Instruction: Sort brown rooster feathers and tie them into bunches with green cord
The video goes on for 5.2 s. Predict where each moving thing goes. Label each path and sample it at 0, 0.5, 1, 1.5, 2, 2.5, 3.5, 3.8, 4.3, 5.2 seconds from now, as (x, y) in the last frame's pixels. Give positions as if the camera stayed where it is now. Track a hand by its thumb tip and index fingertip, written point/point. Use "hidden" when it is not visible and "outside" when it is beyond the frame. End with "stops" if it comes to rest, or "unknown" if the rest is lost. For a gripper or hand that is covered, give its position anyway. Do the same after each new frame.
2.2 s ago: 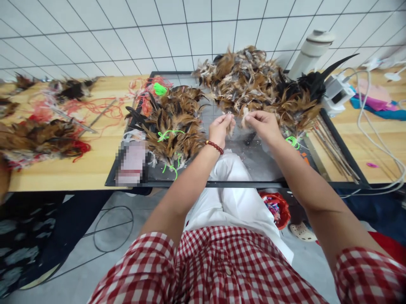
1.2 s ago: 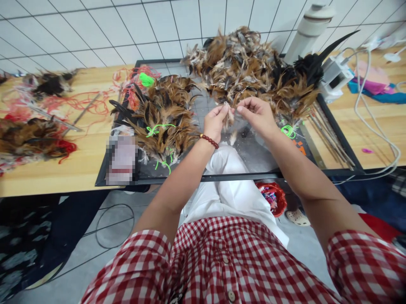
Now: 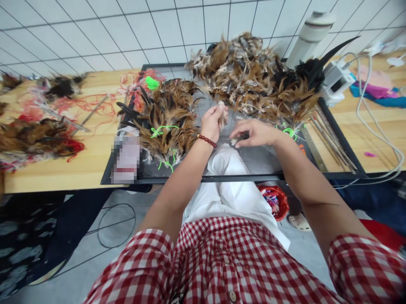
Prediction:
small bunch of brown feathers: (222, 117) (231, 119) (236, 121) (239, 124) (234, 120) (219, 113) (220, 113) (233, 120) (234, 120) (224, 117)
small pale brown feather: (233, 141) (237, 119) hidden hidden hidden hidden hidden hidden hidden hidden
left hand: (223, 98)/(224, 106) (238, 107)/(235, 112) (246, 113)/(239, 119) (249, 122)/(245, 121) (245, 113)/(238, 119) (224, 99)/(221, 108) (223, 96)/(222, 106) (239, 111)/(237, 115) (244, 110)/(238, 118) (229, 101)/(227, 108)
right hand: (235, 148)/(230, 141) (238, 116)/(241, 116) (235, 120)/(241, 112) (239, 123)/(244, 121) (246, 111)/(247, 111) (242, 111)/(242, 111) (248, 119)/(244, 121) (243, 113)/(237, 116) (239, 105)/(235, 105) (247, 128)/(243, 127)

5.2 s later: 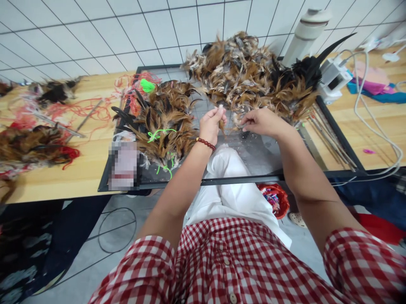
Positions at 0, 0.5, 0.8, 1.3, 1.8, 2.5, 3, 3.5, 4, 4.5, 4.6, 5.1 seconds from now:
small bunch of brown feathers: (221, 119) (231, 120) (232, 121) (224, 118) (228, 119) (223, 118) (222, 117) (223, 118) (227, 118) (234, 122) stops
left hand: (227, 103)/(224, 110) (237, 112)/(233, 116) (241, 112)/(235, 119) (229, 105)/(227, 112) (233, 107)/(231, 114) (227, 104)/(225, 110) (226, 104)/(224, 110) (227, 105)/(224, 110) (233, 107)/(230, 114) (242, 110)/(236, 119) (242, 111)/(237, 119) (238, 108)/(237, 114)
right hand: (245, 129)/(241, 128) (243, 118)/(234, 121) (239, 118)/(233, 115) (234, 121)/(234, 118) (231, 116)/(237, 117) (238, 128)/(235, 131) (243, 121)/(237, 124) (244, 123)/(237, 123) (239, 117)/(232, 119) (236, 114)/(232, 108) (235, 113)/(232, 105) (234, 113)/(231, 112)

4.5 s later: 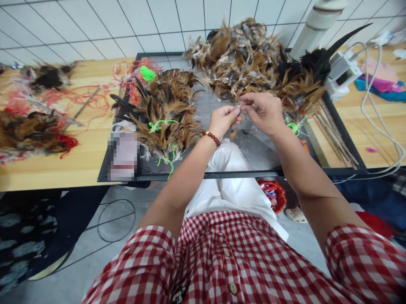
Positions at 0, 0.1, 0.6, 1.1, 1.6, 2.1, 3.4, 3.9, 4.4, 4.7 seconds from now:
small bunch of brown feathers: (237, 115) (237, 114) (236, 113) (236, 119) (224, 109) (226, 111) (236, 118) (234, 114) (214, 106) (216, 108)
left hand: (247, 103)/(240, 113) (247, 104)/(240, 113) (243, 100)/(241, 107) (250, 108)/(244, 116) (228, 94)/(229, 100) (228, 95)/(230, 102) (249, 107)/(242, 114) (242, 101)/(240, 106) (209, 88)/(212, 88) (212, 89)/(214, 88)
right hand: (241, 107)/(236, 101) (240, 105)/(236, 97) (239, 106)/(235, 104) (242, 108)/(238, 107) (236, 119)/(237, 116) (242, 122)/(239, 124) (242, 103)/(237, 106) (237, 102)/(235, 106) (242, 116)/(246, 115) (237, 118)/(241, 122)

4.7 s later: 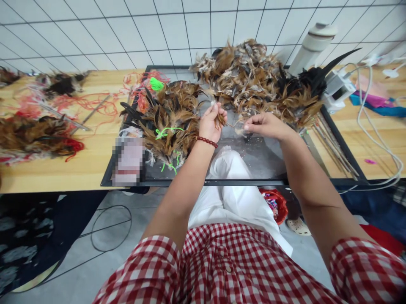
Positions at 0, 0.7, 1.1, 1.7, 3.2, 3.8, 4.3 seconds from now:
small bunch of brown feathers: (219, 117) (229, 119) (231, 125) (235, 124) (238, 127) stops
downy brown feather: (240, 127) (239, 111) (246, 105) (240, 117) hidden hidden hidden
left hand: (216, 100)/(219, 99) (231, 106)/(232, 111) (234, 114)/(234, 117) (239, 111)/(237, 116) (247, 116)/(245, 121) (246, 112)/(245, 118) (248, 113)/(244, 120)
right hand: (240, 127)/(244, 130) (239, 108)/(243, 115) (252, 103)/(252, 106) (241, 109)/(240, 113) (244, 111)/(246, 115) (245, 112)/(244, 115) (242, 111)/(242, 116)

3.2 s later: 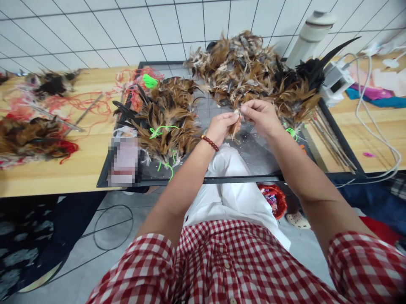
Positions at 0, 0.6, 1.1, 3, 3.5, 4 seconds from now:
small bunch of brown feathers: (234, 124) (234, 123) (234, 123) (220, 115) stops
left hand: (243, 113)/(241, 117) (242, 108)/(241, 115) (244, 109)/(240, 117) (221, 97)/(223, 107) (223, 97)/(225, 108) (222, 100)/(224, 108)
right hand: (239, 107)/(242, 111) (240, 108)/(240, 111) (237, 108)/(239, 113) (314, 144)/(308, 151) (265, 134)/(259, 136) (240, 121)/(246, 122)

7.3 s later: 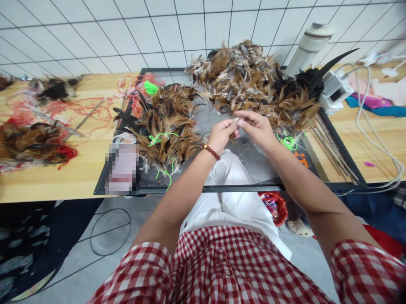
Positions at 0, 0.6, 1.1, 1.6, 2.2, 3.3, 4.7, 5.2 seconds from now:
small bunch of brown feathers: (235, 129) (240, 136) (233, 130) (226, 127) (224, 126) (232, 126) (229, 123) (234, 126)
left hand: (244, 118)/(238, 128) (248, 129)/(247, 133) (238, 122)/(237, 128) (228, 117)/(230, 121) (226, 114)/(227, 120) (235, 117)/(236, 120) (233, 111)/(232, 117) (240, 117)/(236, 125)
right hand: (236, 123)/(233, 116) (237, 123)/(243, 128) (242, 119)/(235, 114) (238, 120)/(241, 119) (241, 113)/(235, 105) (240, 121)/(245, 122) (231, 119)/(241, 118) (232, 126)/(241, 122)

